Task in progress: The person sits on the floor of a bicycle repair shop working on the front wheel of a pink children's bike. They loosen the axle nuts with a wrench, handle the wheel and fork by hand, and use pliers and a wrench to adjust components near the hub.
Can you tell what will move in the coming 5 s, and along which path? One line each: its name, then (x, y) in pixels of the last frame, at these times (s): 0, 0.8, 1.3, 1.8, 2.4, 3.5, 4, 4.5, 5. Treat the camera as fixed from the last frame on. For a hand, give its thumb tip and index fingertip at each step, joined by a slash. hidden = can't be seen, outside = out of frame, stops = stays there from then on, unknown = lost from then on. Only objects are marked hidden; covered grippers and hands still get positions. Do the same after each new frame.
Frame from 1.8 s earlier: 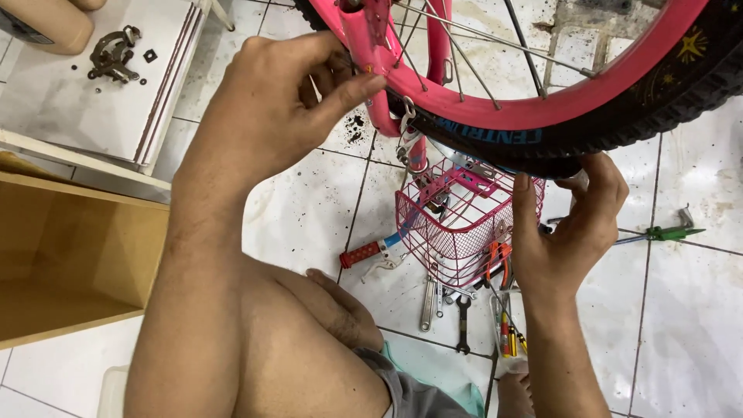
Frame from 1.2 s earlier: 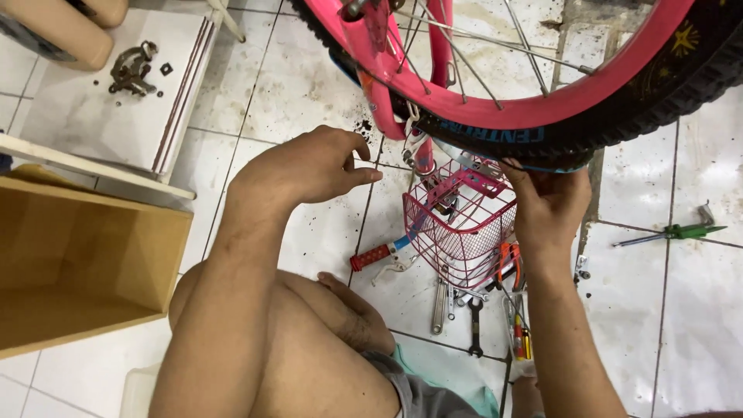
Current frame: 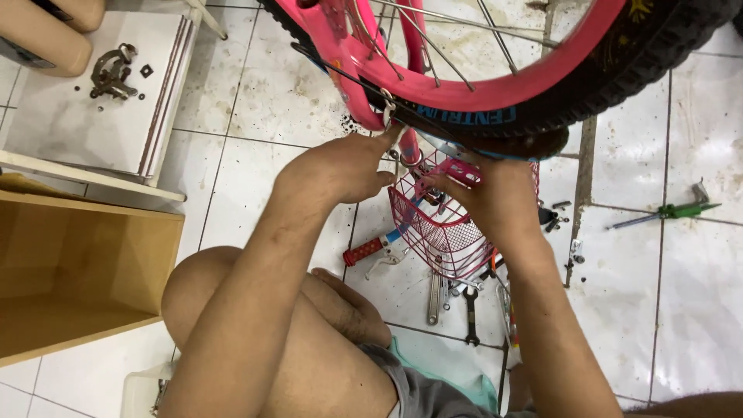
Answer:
pink children's bike: (412, 77) (417, 73) (417, 69) (416, 61) (418, 52) (421, 49) (416, 57) (425, 69) (422, 84)
black and blue front fender: (499, 144) (504, 138) (495, 142) (508, 146) (501, 146) (507, 154) (497, 158) stops
left hand: (390, 180)/(397, 134) (397, 174)/(385, 138) (432, 165)/(401, 162) (362, 35)/(355, 34) (365, 21)/outside outside/(302, 2) (319, 10)/(322, 32) (294, 56)/(344, 40) (366, 80)/(355, 59)
right hand: (427, 176)/(459, 158) (413, 137)/(422, 142) (503, 174)/(541, 99) (508, 158)/(530, 118) (511, 176)/(559, 87) (550, 163)/(586, 92) (514, 141)/(550, 103) (550, 144)/(543, 134) (547, 146)/(510, 165)

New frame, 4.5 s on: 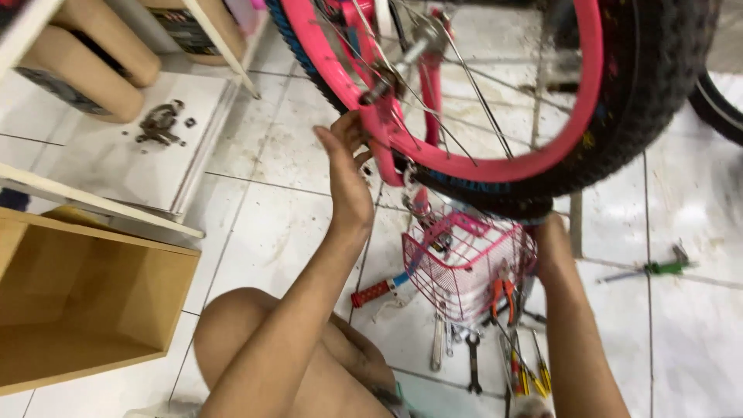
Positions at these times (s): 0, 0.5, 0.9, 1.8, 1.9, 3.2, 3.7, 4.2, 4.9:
pink children's bike: (430, 134) (426, 145) (421, 152) (438, 176) (434, 179) (358, 169) (306, 164) (291, 175) (289, 184)
left hand: (337, 127)/(371, 115) (385, 144)/(377, 128) (383, 143)/(375, 130) (391, 313)/(378, 286) (398, 318)/(381, 286) (350, 302)/(354, 279) (252, 262)/(262, 250) (424, 234)/(389, 193) (388, 240)/(397, 134)
right hand: (536, 200)/(530, 192) (534, 202)/(503, 217) (528, 215)/(503, 225) (529, 226)/(498, 223) (526, 232)/(497, 229) (496, 263)/(470, 257) (481, 246)/(477, 235) (463, 255)/(461, 235) (457, 267)/(457, 250)

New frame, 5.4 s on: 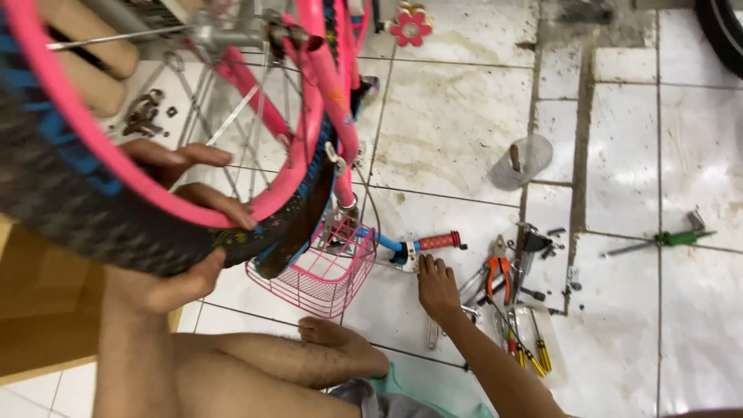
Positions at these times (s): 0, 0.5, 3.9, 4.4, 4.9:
pink children's bike: (267, 139) (281, 141) (264, 198) (269, 200) (218, 117)
steel combination wrench: hidden hidden (438, 309) (438, 309) (449, 271)
left hand: (210, 258)/(163, 157) (161, 256)/(129, 112) (196, 183)/(204, 174) (315, 165)/(318, 155) (465, 220)/(452, 190)
right hand: (422, 279)/(423, 257) (390, 302)/(395, 282) (465, 306)/(447, 300) (447, 305)/(443, 301) (441, 267)/(441, 263)

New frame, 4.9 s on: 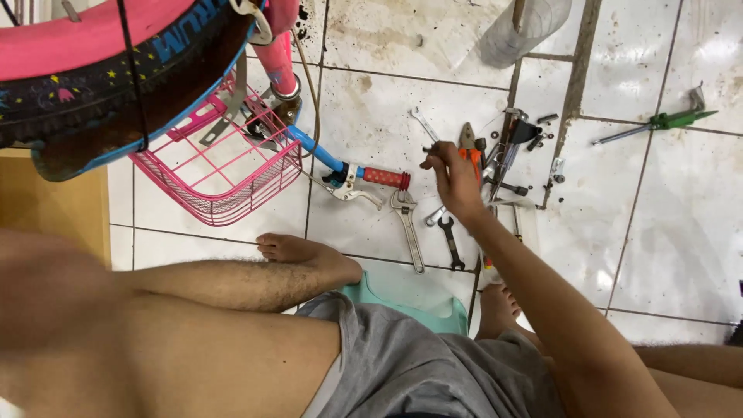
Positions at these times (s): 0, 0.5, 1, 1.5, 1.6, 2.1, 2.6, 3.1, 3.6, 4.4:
silver adjustable wrench: (409, 229) (412, 231) (408, 206) (395, 227) (377, 206) (297, 66) hidden hidden hidden hidden
steel combination wrench: (439, 163) (447, 185) (433, 188) (443, 176) (440, 176) (423, 53) hidden hidden hidden hidden
left hand: (547, 84)/(508, 28) (421, 221)/(389, 218) (404, 228)/(396, 214) (399, 232)/(390, 218) (385, 214)/(373, 212) (336, 94)/(293, 189) unknown
right hand: (428, 158)/(427, 153) (447, 168)/(453, 166) (434, 179)/(435, 170) (442, 146)/(438, 144) (437, 145)/(433, 142) outside unknown

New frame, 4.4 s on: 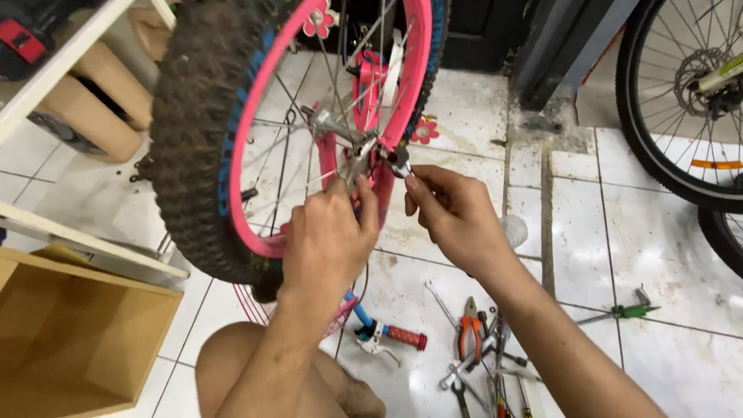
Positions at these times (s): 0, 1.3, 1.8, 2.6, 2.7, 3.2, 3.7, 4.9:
silver adjustable wrench: (353, 171) (358, 180) (365, 178) (363, 176) (362, 177) (361, 177) (363, 176) (372, 168)
steel combination wrench: (416, 192) (426, 190) (425, 182) (431, 139) (432, 133) (427, 136) (424, 129) (363, 225)
left hand: (368, 187)/(349, 217) (363, 198)/(353, 224) (370, 198)/(357, 222) (363, 196)/(351, 215) (363, 197)/(352, 219) (361, 197)/(350, 216) (362, 197)/(351, 219) (358, 237)/(348, 244)
right hand: (414, 187)/(401, 183) (417, 192)/(401, 193) (418, 182)/(410, 190) (527, 82)/(488, 105) (522, 78)/(485, 102) (504, 78)/(475, 104) (493, 67)/(465, 97) (302, 264)/(342, 253)

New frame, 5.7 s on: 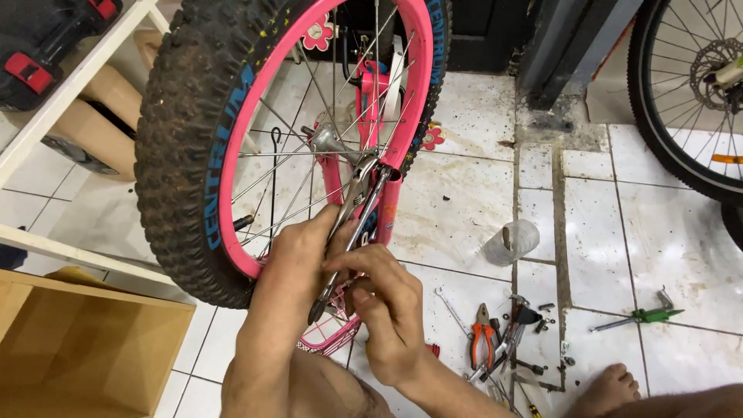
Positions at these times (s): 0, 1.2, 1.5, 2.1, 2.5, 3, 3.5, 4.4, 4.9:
steel combination wrench: (351, 246) (382, 223) (386, 215) (386, 216) (395, 215) (399, 212) (382, 223) (396, 224) (385, 229)
left hand: (339, 222)/(342, 248) (374, 196)/(347, 231) (368, 204)/(352, 233) (379, 206)/(349, 240) (376, 201)/(348, 238) (368, 205)/(347, 237) (361, 202)/(349, 233) (361, 209)/(350, 231) (359, 211)/(349, 237)
right hand: (344, 292)/(328, 268) (375, 254)/(366, 253) (383, 241)/(374, 241) (385, 236)/(378, 237) (395, 230)/(395, 229) (400, 227)/(400, 227) (370, 251)/(366, 249) (401, 243)/(379, 248) (385, 250)/(369, 268)

